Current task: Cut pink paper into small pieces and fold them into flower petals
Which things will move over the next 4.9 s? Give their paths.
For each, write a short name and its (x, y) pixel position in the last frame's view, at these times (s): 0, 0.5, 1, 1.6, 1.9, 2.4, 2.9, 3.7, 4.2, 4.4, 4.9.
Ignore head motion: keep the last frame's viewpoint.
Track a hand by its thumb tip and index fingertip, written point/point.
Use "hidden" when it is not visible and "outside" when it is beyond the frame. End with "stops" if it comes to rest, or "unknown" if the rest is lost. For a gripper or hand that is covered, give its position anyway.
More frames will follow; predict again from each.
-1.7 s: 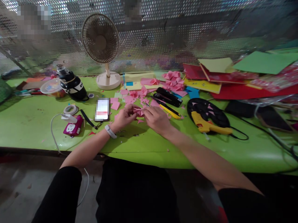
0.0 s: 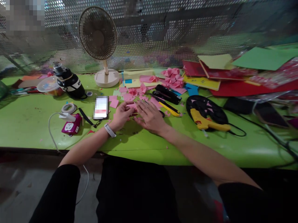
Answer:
folded pink paper flower: (136, 109) (140, 109) (143, 105) (141, 107) (141, 108) (140, 110) (140, 107) (141, 110) stops
left hand: (136, 108)/(135, 104) (137, 109)/(139, 106) (132, 102)/(134, 95) (135, 105)/(137, 100) (134, 105)/(136, 100) (136, 110)/(139, 103) (135, 108)/(136, 105) (135, 110)/(139, 106) stops
right hand: (135, 118)/(134, 105) (141, 110)/(142, 110) (145, 107)/(146, 106) (144, 109)/(145, 108) (144, 110)/(145, 108) (143, 111)/(144, 109) (147, 106)/(144, 103) (145, 110)/(144, 106) (147, 108)/(145, 105) (146, 109)/(144, 106) (144, 111)/(140, 109)

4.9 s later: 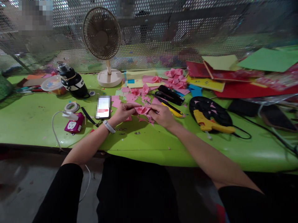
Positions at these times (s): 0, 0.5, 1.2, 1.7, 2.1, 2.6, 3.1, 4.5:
left hand: (138, 110)/(142, 107) (139, 112)/(142, 110) (137, 112)/(140, 111) (140, 112)/(138, 114) (142, 113)/(139, 115) (138, 119)/(142, 113) (138, 112)/(141, 112) (128, 98)/(129, 94)
right hand: (146, 111)/(142, 109) (146, 112)/(140, 110) (148, 110)/(142, 111) (148, 112)/(144, 112) (144, 113)/(143, 116) (143, 117)/(138, 117) (144, 113)/(142, 117) (147, 111)/(145, 112)

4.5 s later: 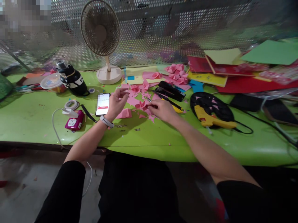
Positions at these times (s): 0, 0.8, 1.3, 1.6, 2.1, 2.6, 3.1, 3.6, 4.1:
black-handled scissors: (154, 105) (154, 105) (154, 105) (154, 105) (155, 105) (157, 106) (162, 105) (166, 96) (148, 105)
small pink paper square: (116, 100) (116, 100) (116, 100) (116, 100) (118, 99) (119, 97) (122, 89) (126, 92) (131, 95)
left hand: (128, 95)/(128, 91) (120, 87)/(120, 91) (103, 81)/(109, 96) (118, 100)/(113, 97) (119, 103)/(116, 101) (118, 101)/(119, 87) (123, 93)/(120, 90) (128, 95)/(122, 97) (135, 98)/(131, 99)
right hand: (147, 107)/(145, 109) (167, 92)/(165, 92) (174, 85)/(173, 89) (178, 83)/(179, 87) (156, 112)/(161, 111) (157, 115)/(164, 113) (160, 115)/(167, 116) (161, 107)/(162, 104) (147, 116)/(148, 114)

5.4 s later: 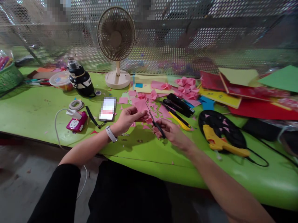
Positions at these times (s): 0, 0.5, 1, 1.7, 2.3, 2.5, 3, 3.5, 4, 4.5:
small pink paper square: (141, 107) (142, 107) (141, 107) (142, 110) (144, 110) (144, 111) (146, 112) (146, 113) stops
left hand: (148, 112)/(137, 116) (148, 112)/(140, 115) (147, 112)/(139, 115) (142, 106)/(138, 111) (143, 106)/(139, 113) (143, 107)/(139, 114) (146, 109)/(140, 116) (144, 108)/(141, 113) (144, 108)/(144, 111) (143, 108)/(144, 111)

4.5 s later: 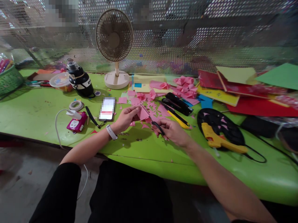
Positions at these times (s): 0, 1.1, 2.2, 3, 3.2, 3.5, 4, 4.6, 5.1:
black-handled scissors: (153, 121) (163, 115) (162, 119) stops
small pink paper square: (143, 113) (141, 112) (140, 111) (130, 106) (126, 107) stops
thin pink paper strip: hidden hidden (145, 110) (151, 108) (149, 109) (152, 110) (154, 107) (149, 108) (147, 111)
left hand: (142, 108)/(143, 110) (141, 108)/(141, 107) (145, 116)/(145, 109) (137, 108)/(138, 101) (149, 121)/(150, 117) (149, 116)/(151, 118) (147, 113)/(147, 113) (141, 107)/(142, 108) (141, 107)/(141, 108)
right hand: (150, 128)/(154, 129) (162, 119)/(167, 122) (140, 111)/(145, 111) (149, 108)/(153, 109) (149, 107)/(153, 109) (155, 104)/(159, 107) (163, 99)/(167, 105) (160, 100)/(163, 103) (191, 96)/(192, 95)

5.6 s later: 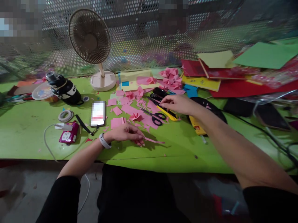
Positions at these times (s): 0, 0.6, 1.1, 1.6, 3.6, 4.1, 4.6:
thin pink paper strip: (153, 141) (147, 137) (149, 135) (146, 138) (144, 130) (146, 131) (148, 136)
black stapler: (161, 95) (163, 95) (185, 67) hidden (162, 98) stops
pink sheet piled with paper flowers: (171, 80) (171, 80) (171, 80) (171, 80) (174, 74) (172, 78) (172, 78)
left hand: (144, 140)/(146, 141) (143, 137)/(144, 139) (142, 135)/(143, 137) (141, 138)/(143, 139) (140, 129)/(140, 133) (140, 129)/(140, 133) (141, 135)/(143, 138)
right hand: (160, 107)/(162, 106) (163, 99)/(164, 94) (185, 75)/(189, 70) unknown

